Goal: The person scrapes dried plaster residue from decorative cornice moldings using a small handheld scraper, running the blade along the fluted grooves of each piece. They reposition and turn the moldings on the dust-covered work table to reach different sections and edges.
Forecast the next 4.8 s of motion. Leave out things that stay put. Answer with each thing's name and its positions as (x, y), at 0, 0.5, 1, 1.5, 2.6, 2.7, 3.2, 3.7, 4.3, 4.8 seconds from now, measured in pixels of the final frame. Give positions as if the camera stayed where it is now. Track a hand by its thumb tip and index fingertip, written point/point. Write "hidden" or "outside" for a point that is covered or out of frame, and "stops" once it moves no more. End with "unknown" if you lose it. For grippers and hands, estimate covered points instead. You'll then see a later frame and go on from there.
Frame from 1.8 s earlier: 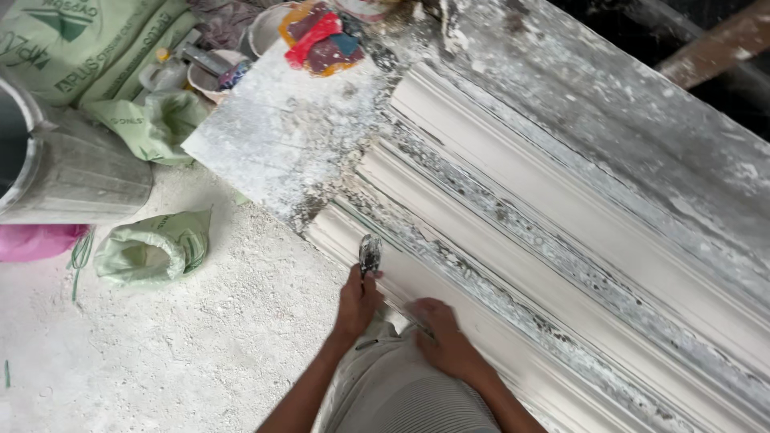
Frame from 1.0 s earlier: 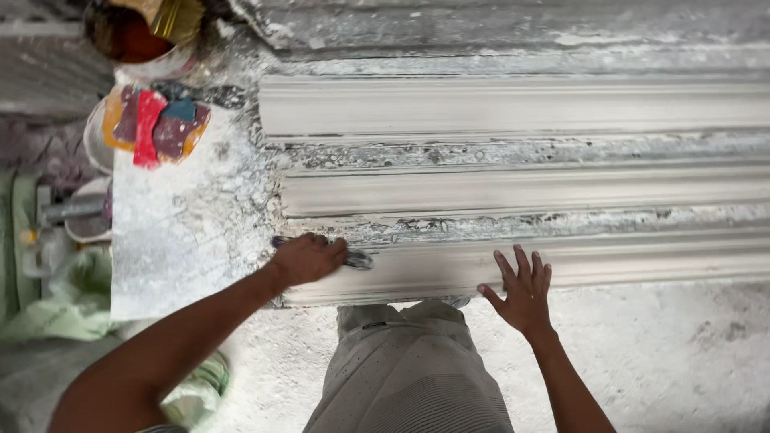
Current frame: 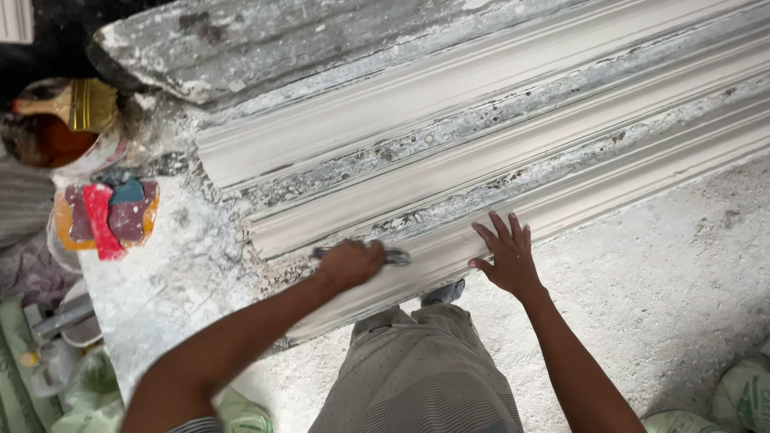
small metal scraper with purple handle: (362, 255) (400, 242) (440, 228) (422, 232) (416, 233) (427, 229) (491, 206) (537, 185) (608, 149) (692, 117)
left hand: (374, 259)/(365, 257) (408, 248)/(409, 235) (449, 231)/(443, 226) (430, 238)/(426, 229) (429, 239)/(441, 219) (446, 235)/(439, 224) (508, 213)/(505, 203) (552, 190)/(554, 181) (630, 155)/(612, 151) (709, 122)/(694, 120)
right hand: (466, 263)/(475, 224) (494, 242)/(539, 204) (491, 244)/(557, 216) (484, 249)/(546, 221) (579, 208)/(621, 175) (578, 207)/(622, 174) (582, 205)/(628, 171) (576, 207)/(626, 177) (652, 189)/(650, 181) (691, 157)/(732, 135)

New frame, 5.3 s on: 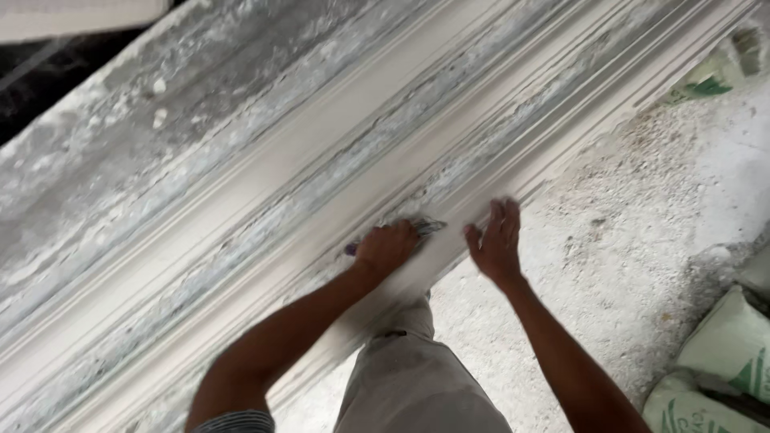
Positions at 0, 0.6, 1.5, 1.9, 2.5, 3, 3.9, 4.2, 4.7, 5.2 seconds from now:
small metal scraper with purple handle: (397, 237) (412, 230) (488, 164) (519, 136) (538, 125) (576, 78) (629, 46) (618, 52) (683, 13) (691, 54)
left hand: (406, 245)/(403, 237) (419, 237)/(419, 224) (495, 171)/(493, 162) (529, 141)/(526, 135) (550, 124)/(547, 121) (593, 85)/(586, 84) (641, 45)/(635, 40) (634, 53)/(627, 53) outside/(675, 13) (694, 55)/(680, 70)
right hand: (468, 226)/(496, 199) (518, 190)/(543, 163) (597, 113)/(631, 76) (605, 119)/(632, 83) (629, 123)/(636, 99) (678, 53)/(705, 18) (658, 66)/(674, 39) (657, 66)/(676, 37) (670, 50)/(705, 16) (700, 91)/(684, 75)

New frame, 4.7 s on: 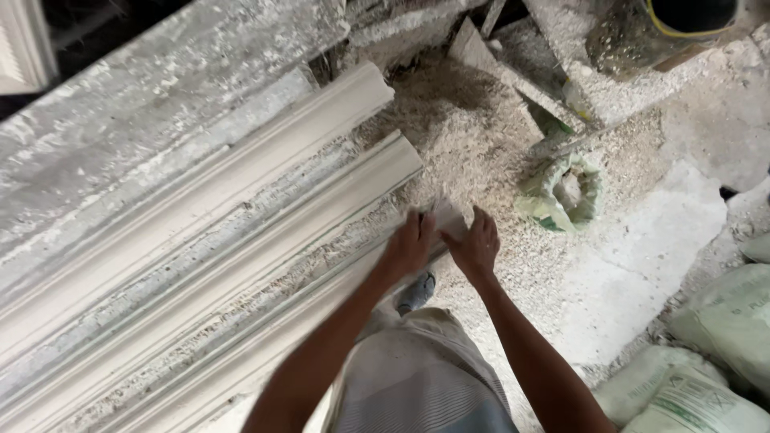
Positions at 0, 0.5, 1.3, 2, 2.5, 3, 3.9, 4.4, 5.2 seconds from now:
small metal scraper with purple handle: (421, 223) (442, 253) (487, 237) (474, 214) (473, 214) (402, 252) outside outside outside
left hand: (431, 216)/(422, 216) (425, 268)/(438, 262) (398, 246)/(383, 227) (397, 244)/(381, 226) (405, 240)/(386, 217) (409, 261)/(411, 256) outside outside outside
right hand: (444, 232)/(476, 205) (444, 293)/(446, 265) (494, 247)/(488, 237) (476, 222)/(468, 214) (479, 220)/(479, 222) (393, 264)/(398, 253) outside outside outside

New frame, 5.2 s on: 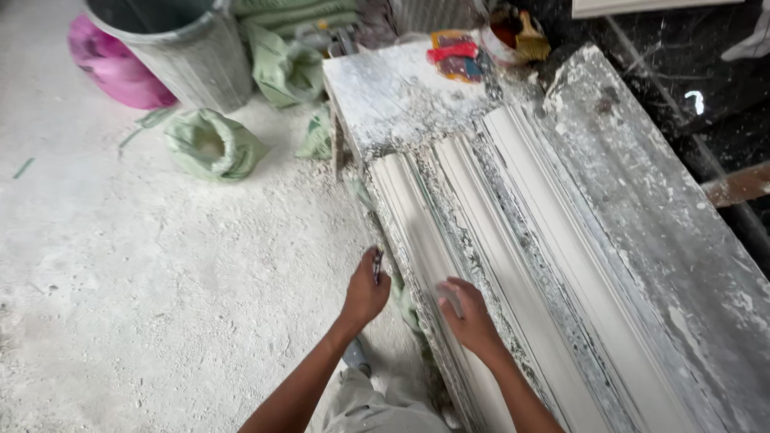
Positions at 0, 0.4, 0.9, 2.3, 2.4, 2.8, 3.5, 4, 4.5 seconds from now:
small metal scraper with purple handle: (378, 265) (389, 240) (385, 205) (373, 182) (362, 181) (361, 278) (373, 193) (409, 288) (429, 335)
left hand: (384, 271)/(374, 246) (393, 258)/(382, 232) (389, 226)/(380, 207) (381, 195)/(370, 175) (370, 188)/(357, 175) (360, 293)/(351, 279) (356, 189)/(369, 199) (392, 282)/(406, 291) (413, 334)/(424, 336)
right hand: (443, 302)/(442, 286) (439, 276)/(441, 260) (425, 276)/(432, 251) (424, 274)/(431, 250) (423, 274)/(431, 251) (424, 275)/(430, 250) (430, 333)/(448, 319) (444, 398)/(479, 430) (454, 404)/(484, 432)

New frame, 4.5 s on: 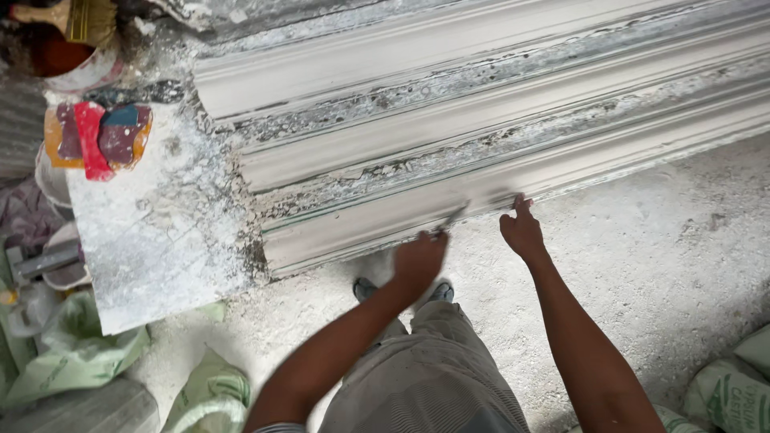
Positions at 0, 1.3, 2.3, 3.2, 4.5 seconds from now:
small metal scraper with purple handle: (440, 229) (530, 193) (653, 160) outside outside
left hand: (439, 245)/(440, 233) (519, 216)/(529, 199) (645, 181)/(648, 170) outside outside
right hand: (500, 211)/(522, 186) (629, 175)/(645, 150) (708, 168)/(721, 148) outside outside

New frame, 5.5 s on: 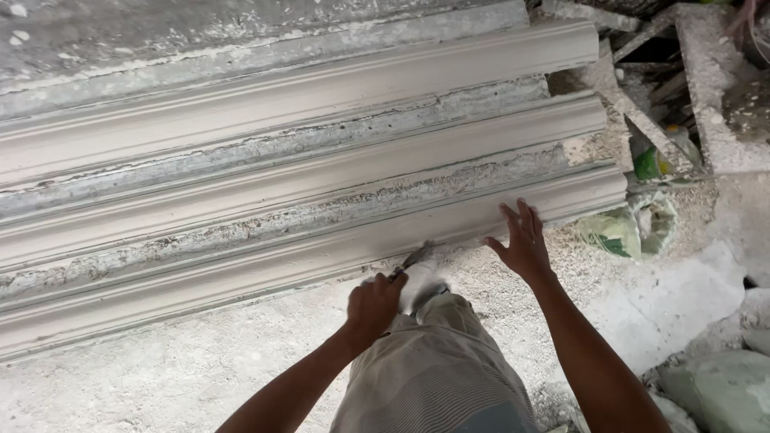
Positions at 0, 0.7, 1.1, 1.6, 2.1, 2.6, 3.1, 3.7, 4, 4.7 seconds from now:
small metal scraper with purple handle: (403, 265) (443, 254) (438, 246) (451, 241) (449, 243) (463, 237) (485, 235) (482, 236) (535, 221) (589, 210)
left hand: (400, 289)/(407, 274) (437, 277)/(443, 264) (432, 263)/(443, 252) (438, 260)/(446, 250) (443, 262)/(450, 251) (451, 256)/(460, 245) (468, 250)/(476, 242) (476, 255)/(483, 243) (522, 245)/(529, 234) (598, 216)/(584, 231)
right hand: (482, 241)/(501, 204) (483, 240)/(500, 205) (497, 237)/(503, 207) (568, 212)/(614, 192) (569, 211)/(612, 194) (576, 210)/(618, 189) (575, 211)/(608, 194) (572, 213)/(604, 198) (574, 215)/(602, 197) (605, 210)/(605, 189)

